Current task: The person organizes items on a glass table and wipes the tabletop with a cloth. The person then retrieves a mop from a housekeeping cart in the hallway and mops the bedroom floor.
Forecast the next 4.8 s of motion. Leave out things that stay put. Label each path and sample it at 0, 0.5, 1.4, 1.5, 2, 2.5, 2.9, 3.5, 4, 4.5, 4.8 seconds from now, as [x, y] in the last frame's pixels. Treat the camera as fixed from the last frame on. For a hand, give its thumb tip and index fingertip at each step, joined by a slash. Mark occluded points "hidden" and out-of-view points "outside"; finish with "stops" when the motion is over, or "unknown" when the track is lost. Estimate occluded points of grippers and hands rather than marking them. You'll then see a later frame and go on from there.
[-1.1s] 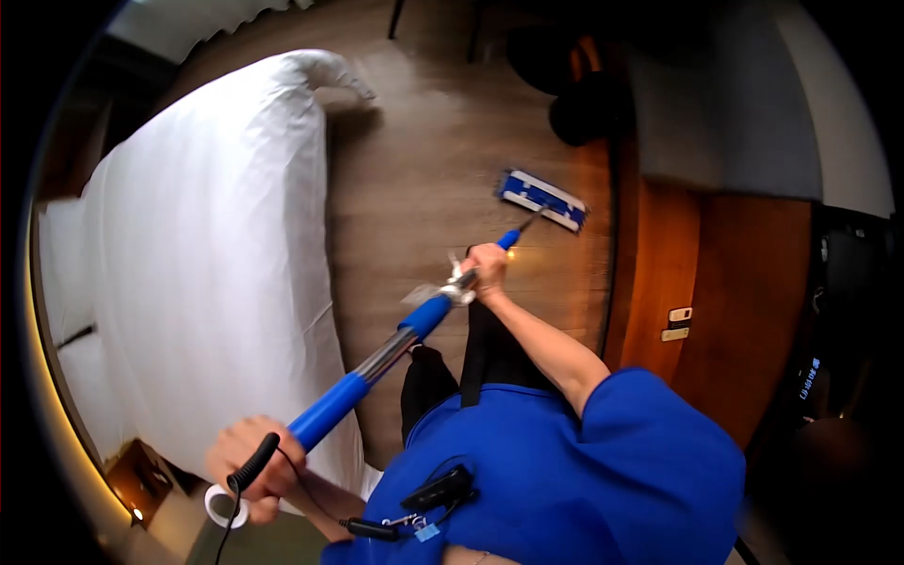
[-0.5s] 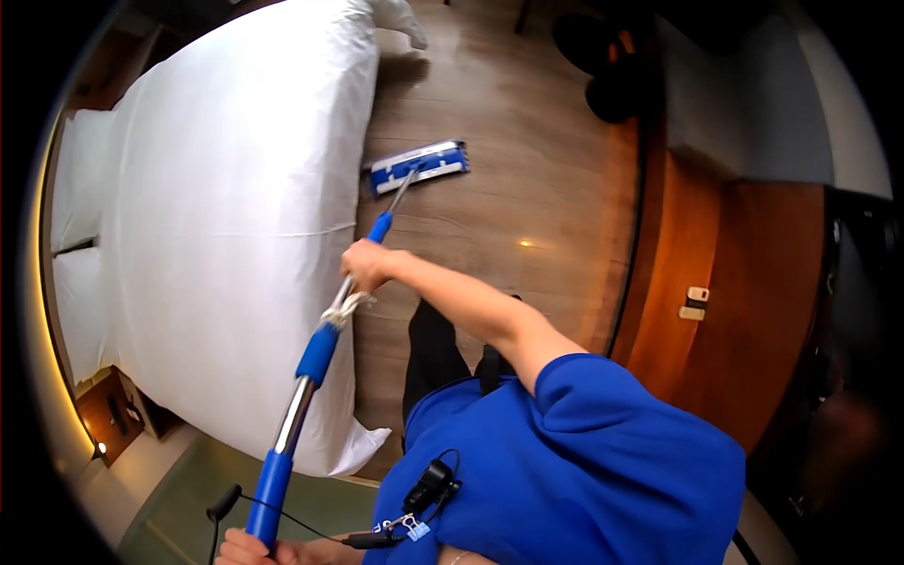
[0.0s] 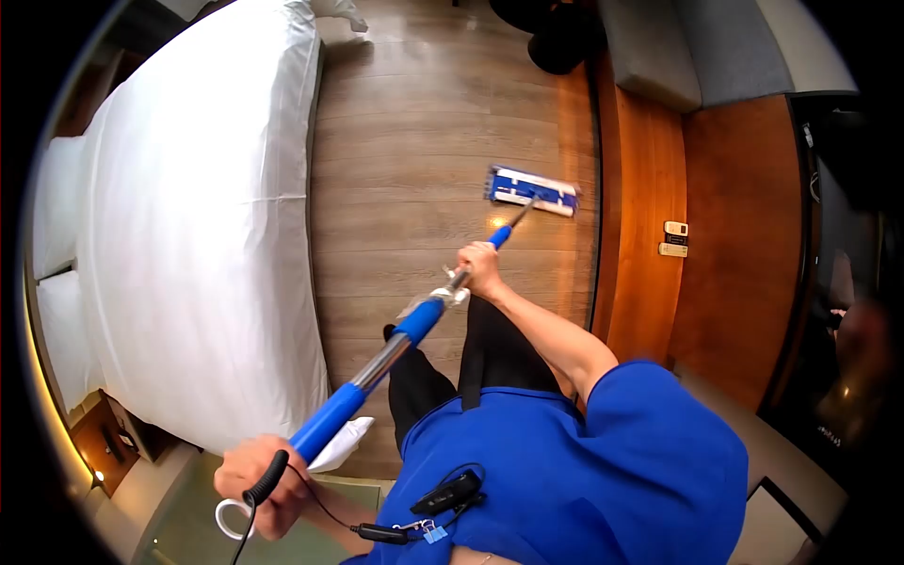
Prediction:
blue flat mop with metal pole: [421, 319] [289, 474] [418, 540] [388, 555] outside outside outside outside outside outside outside
left hand: [264, 497]/[259, 497] outside outside outside outside outside outside outside outside outside outside
right hand: [454, 272]/[466, 268] [309, 386]/[310, 379] [432, 460]/[441, 462] [394, 477]/[402, 478] [400, 526]/[396, 521] [496, 511]/[502, 510] [415, 552]/[421, 553] [475, 558]/[475, 555] outside outside outside

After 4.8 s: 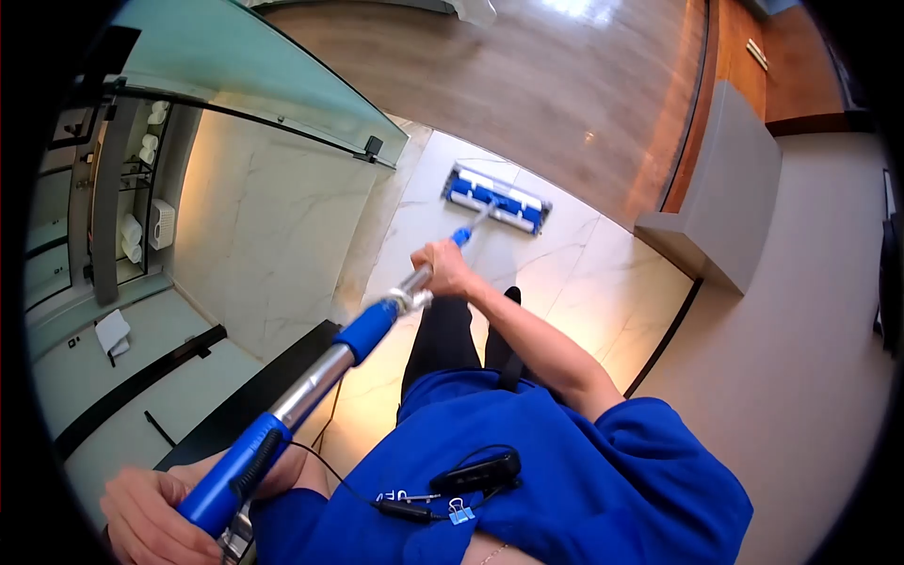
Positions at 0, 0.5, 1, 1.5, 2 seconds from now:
blue flat mop with metal pole: [367, 329] [276, 375] [361, 338] [647, 304] [651, 358]
right hand: [417, 279]/[425, 269] [356, 323]/[358, 313] [434, 291]/[439, 285] [632, 283]/[636, 286] [629, 326]/[627, 332]

